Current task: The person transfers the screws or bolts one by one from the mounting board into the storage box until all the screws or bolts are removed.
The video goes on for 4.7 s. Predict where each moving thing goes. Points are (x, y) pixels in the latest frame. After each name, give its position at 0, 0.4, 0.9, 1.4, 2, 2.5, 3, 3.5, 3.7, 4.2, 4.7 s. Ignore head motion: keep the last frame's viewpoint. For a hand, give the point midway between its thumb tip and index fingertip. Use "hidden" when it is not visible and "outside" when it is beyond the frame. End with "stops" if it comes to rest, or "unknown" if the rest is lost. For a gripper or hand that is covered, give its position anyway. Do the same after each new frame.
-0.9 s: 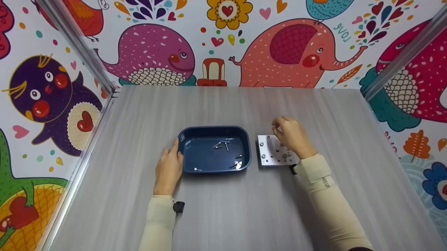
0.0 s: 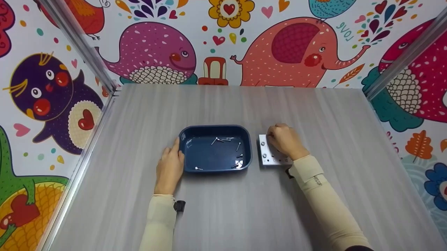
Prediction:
small metal screw: (269, 136) (268, 136) (273, 131) (271, 130) (252, 136) (250, 137) (238, 149) stops
right hand: (269, 139) (270, 138) (274, 132) (271, 132) (252, 139) (250, 139) (258, 136) (272, 132) (278, 131) (283, 133) (280, 139)

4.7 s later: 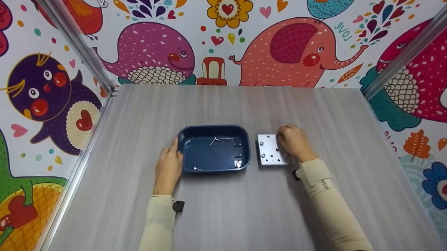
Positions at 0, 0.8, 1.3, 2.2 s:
small metal screw: (279, 136) (279, 136) (282, 133) (262, 133)
right hand: (279, 139) (279, 139) (281, 135) (262, 136)

